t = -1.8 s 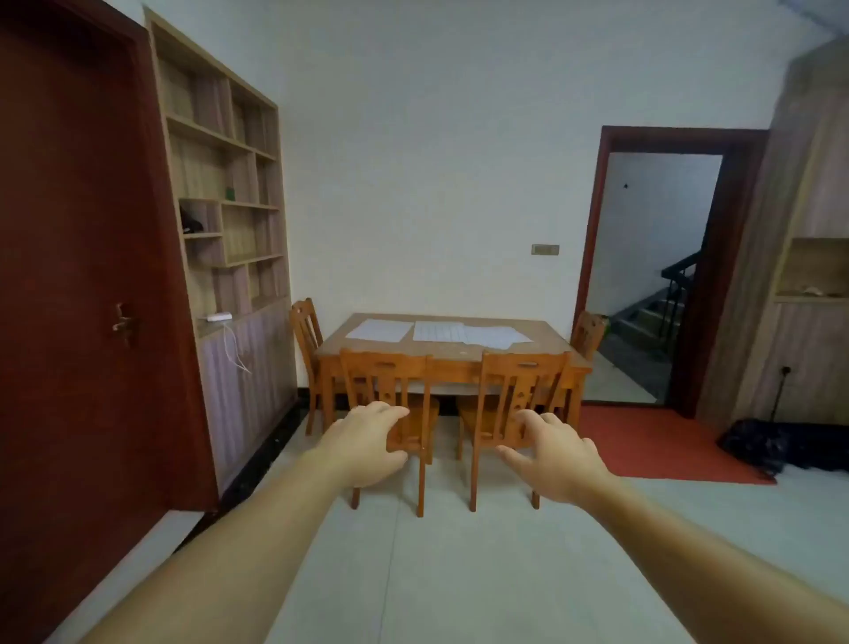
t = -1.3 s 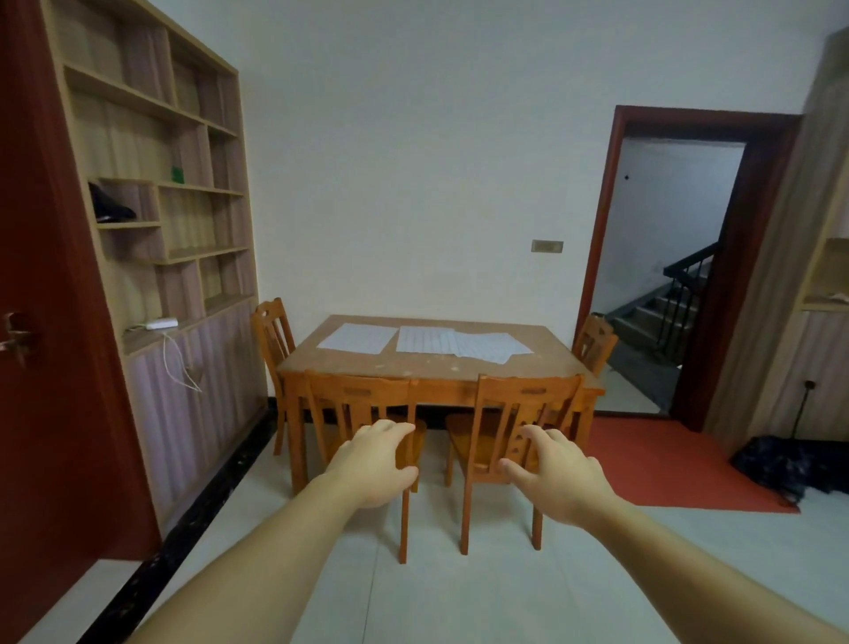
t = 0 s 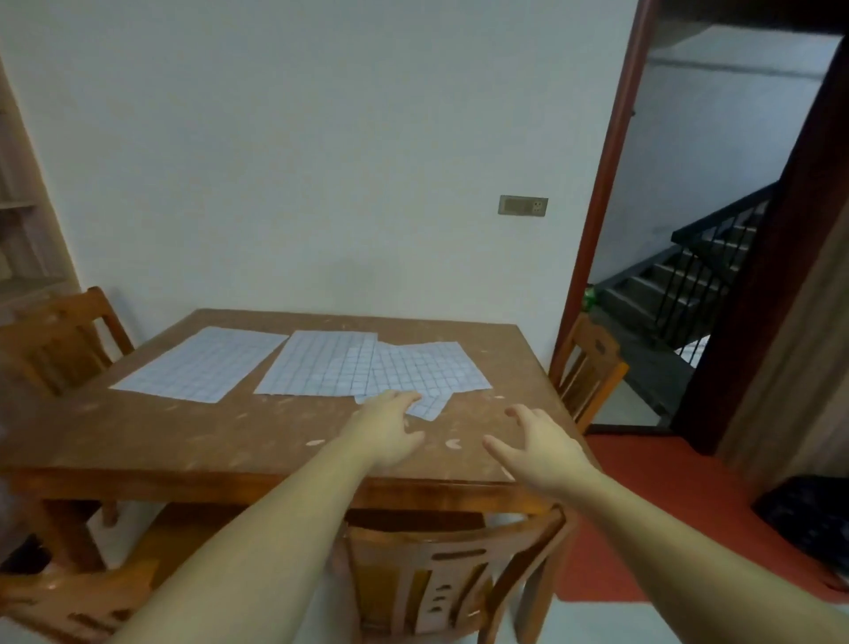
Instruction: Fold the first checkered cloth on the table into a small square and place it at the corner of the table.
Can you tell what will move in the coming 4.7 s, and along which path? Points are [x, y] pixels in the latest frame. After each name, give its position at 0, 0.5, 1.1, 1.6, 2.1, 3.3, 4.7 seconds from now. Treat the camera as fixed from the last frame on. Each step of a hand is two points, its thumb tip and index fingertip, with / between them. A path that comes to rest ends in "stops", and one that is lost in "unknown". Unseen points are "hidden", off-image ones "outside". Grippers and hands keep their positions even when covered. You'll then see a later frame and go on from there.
white checkered cloth: [424, 368] [424, 368] [424, 368] [424, 368] [424, 368] [463, 375] [464, 397]
left hand: [426, 430]/[421, 387] [518, 378]/[502, 356] [484, 358]/[465, 347] [439, 363]/[421, 358] [431, 380]/[396, 372] [444, 365]/[451, 371] [458, 333]/[444, 358]
right hand: [481, 430]/[502, 405] [561, 373]/[564, 360] [524, 338]/[520, 329] [466, 350]/[463, 343] [437, 375]/[433, 357] [464, 357]/[461, 356] [469, 361]/[470, 358]

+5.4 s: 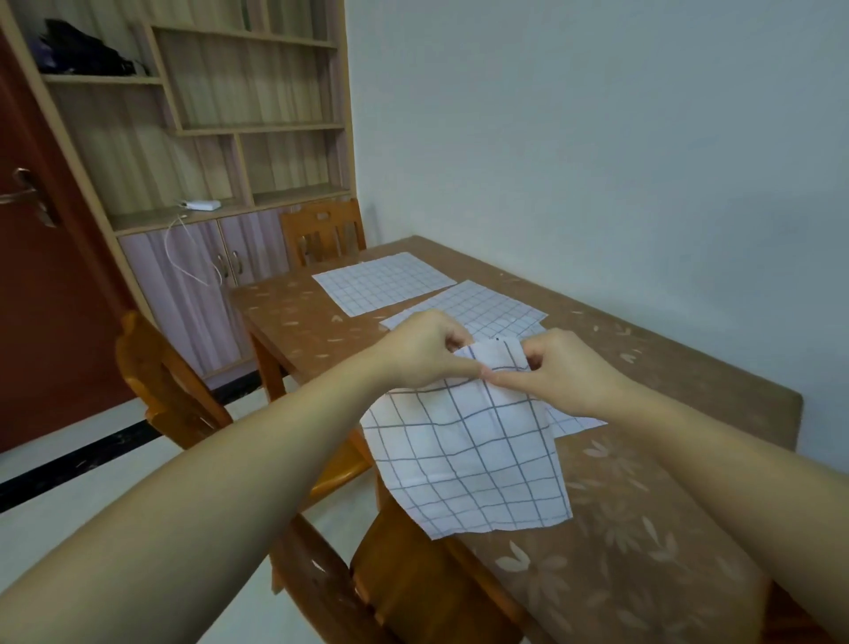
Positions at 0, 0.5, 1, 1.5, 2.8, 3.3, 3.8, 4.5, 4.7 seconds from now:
white checkered cloth: [471, 445] [515, 413] [540, 401] [532, 398] [559, 365] [540, 401] [563, 443] [505, 430] [531, 435]
left hand: [492, 370]/[457, 369] [464, 331]/[465, 326] [493, 328]/[490, 328] [487, 316]/[484, 314] [496, 340]/[495, 332] [482, 326]/[491, 329] [488, 376]/[495, 373] [457, 335]/[465, 344] [458, 344]/[473, 351]
right hand: [487, 373]/[536, 384] [599, 339]/[591, 352] [627, 331]/[622, 353] [627, 326]/[626, 339] [663, 224]/[638, 258] [637, 312]/[617, 334] [639, 307]/[614, 325] [599, 379]/[585, 377] [615, 358]/[599, 362]

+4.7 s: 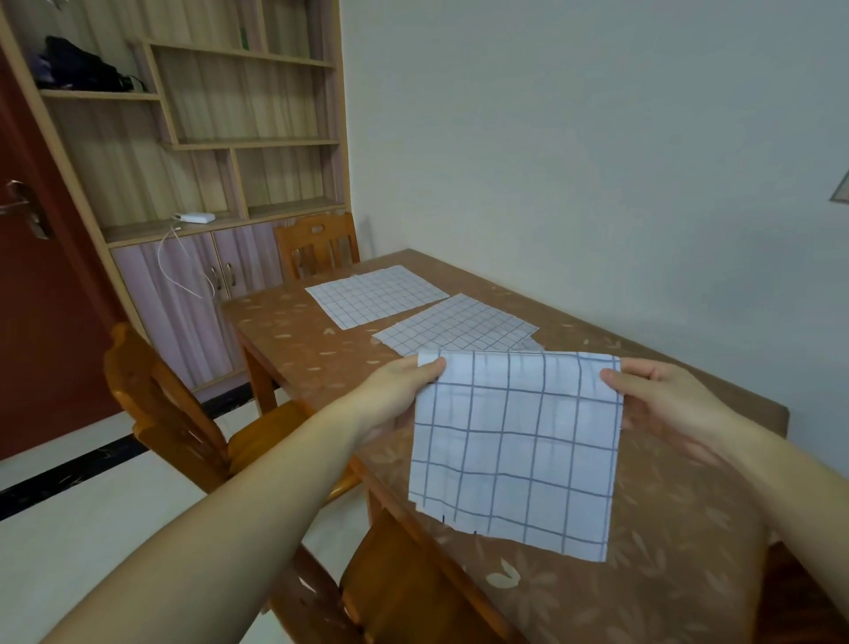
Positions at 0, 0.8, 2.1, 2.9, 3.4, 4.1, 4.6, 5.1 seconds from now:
white checkered cloth: [517, 449] [529, 439] [541, 414] [541, 426] [563, 455] [520, 435] [545, 458] [557, 438]
left hand: [446, 358]/[460, 365] [452, 355]/[462, 349] [470, 368]/[442, 317] [449, 381]/[449, 368] [496, 431]/[489, 403] [524, 364]/[523, 380] [533, 366]/[555, 318] [519, 371]/[506, 364]
right hand: [600, 372]/[585, 376] [608, 394]/[594, 389] [635, 377]/[635, 353] [633, 372]/[628, 377] [592, 371]/[587, 374] [579, 413]/[578, 394] [583, 393]/[584, 411] [582, 399]/[598, 413]

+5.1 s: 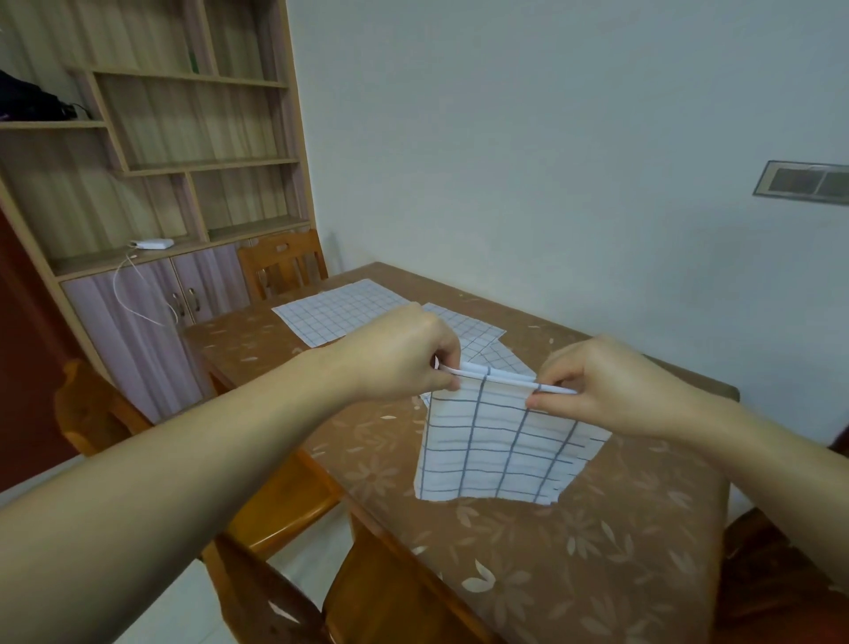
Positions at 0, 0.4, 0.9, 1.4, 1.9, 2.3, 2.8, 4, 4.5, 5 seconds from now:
white checkered cloth: [501, 438] [506, 455] [551, 451] [683, 487] [724, 486] [722, 478] [711, 538] [813, 538] [825, 557] [717, 491]
left hand: [463, 377]/[452, 372] [445, 376]/[439, 370] [464, 375]/[444, 378] [584, 403]/[580, 414] [615, 354]/[606, 340] [616, 357]/[617, 362] [699, 388]/[701, 390] [629, 496]/[611, 498] [726, 464]/[726, 457] [637, 433]/[640, 420]
right hand: [522, 399]/[538, 411] [549, 403]/[562, 407] [599, 354]/[597, 357] [735, 392]/[760, 401] [809, 380]/[825, 325] [812, 378]/[815, 360] [737, 402]/[743, 435] [819, 333]/[842, 387] [794, 336]/[787, 367] outside/[730, 469]

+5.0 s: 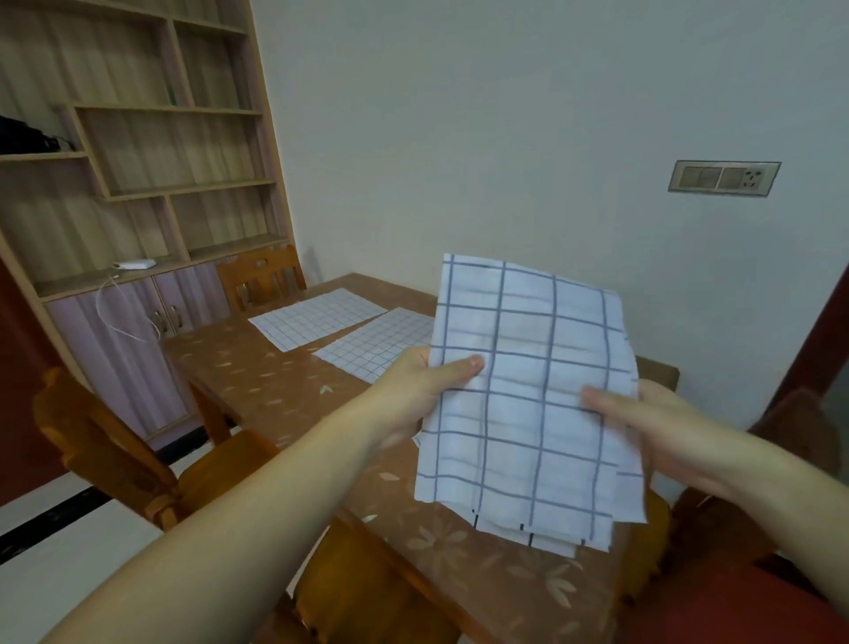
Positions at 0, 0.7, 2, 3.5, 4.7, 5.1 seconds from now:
white checkered cloth: [531, 398] [563, 441] [555, 505] [488, 397] [501, 483] [509, 506]
left hand: [479, 362]/[491, 357] [455, 400]/[479, 392] [501, 380]/[480, 413] [458, 410]/[477, 389] [468, 440]/[481, 447] [487, 413]/[470, 456]
right hand: [589, 406]/[550, 386] [592, 415]/[587, 410] [531, 349]/[552, 410] [524, 358]/[512, 406] [496, 387]/[491, 412] [477, 391]/[506, 433]

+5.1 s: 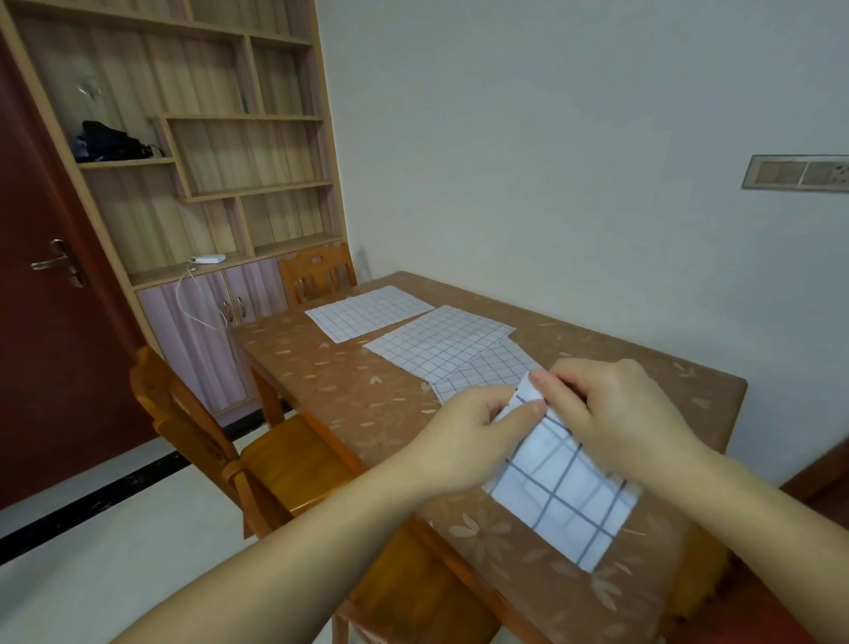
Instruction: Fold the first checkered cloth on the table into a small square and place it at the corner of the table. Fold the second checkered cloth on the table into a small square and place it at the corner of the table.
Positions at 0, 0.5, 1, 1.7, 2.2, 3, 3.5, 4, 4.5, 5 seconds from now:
white checkered cloth: [564, 485] [552, 445] [593, 481] [843, 559] [752, 482] [686, 422] [692, 430] [702, 423] [719, 406] hidden
left hand: [544, 396]/[525, 438] [514, 374]/[511, 412] [570, 429]/[572, 444] [817, 572]/[800, 523] [747, 515]/[721, 464] [696, 458]/[660, 431] [701, 463]/[662, 442] [655, 441]/[626, 428] [559, 424]/[533, 396] [493, 396]/[472, 378]
right hand: [536, 375]/[562, 417] [562, 384]/[573, 435] [627, 496]/[608, 492] [846, 567]/[830, 552] [770, 501]/[755, 485] [694, 424]/[682, 423] [698, 431]/[691, 431] [683, 415]/[668, 403] [622, 407]/[609, 386] [561, 386]/[555, 367]

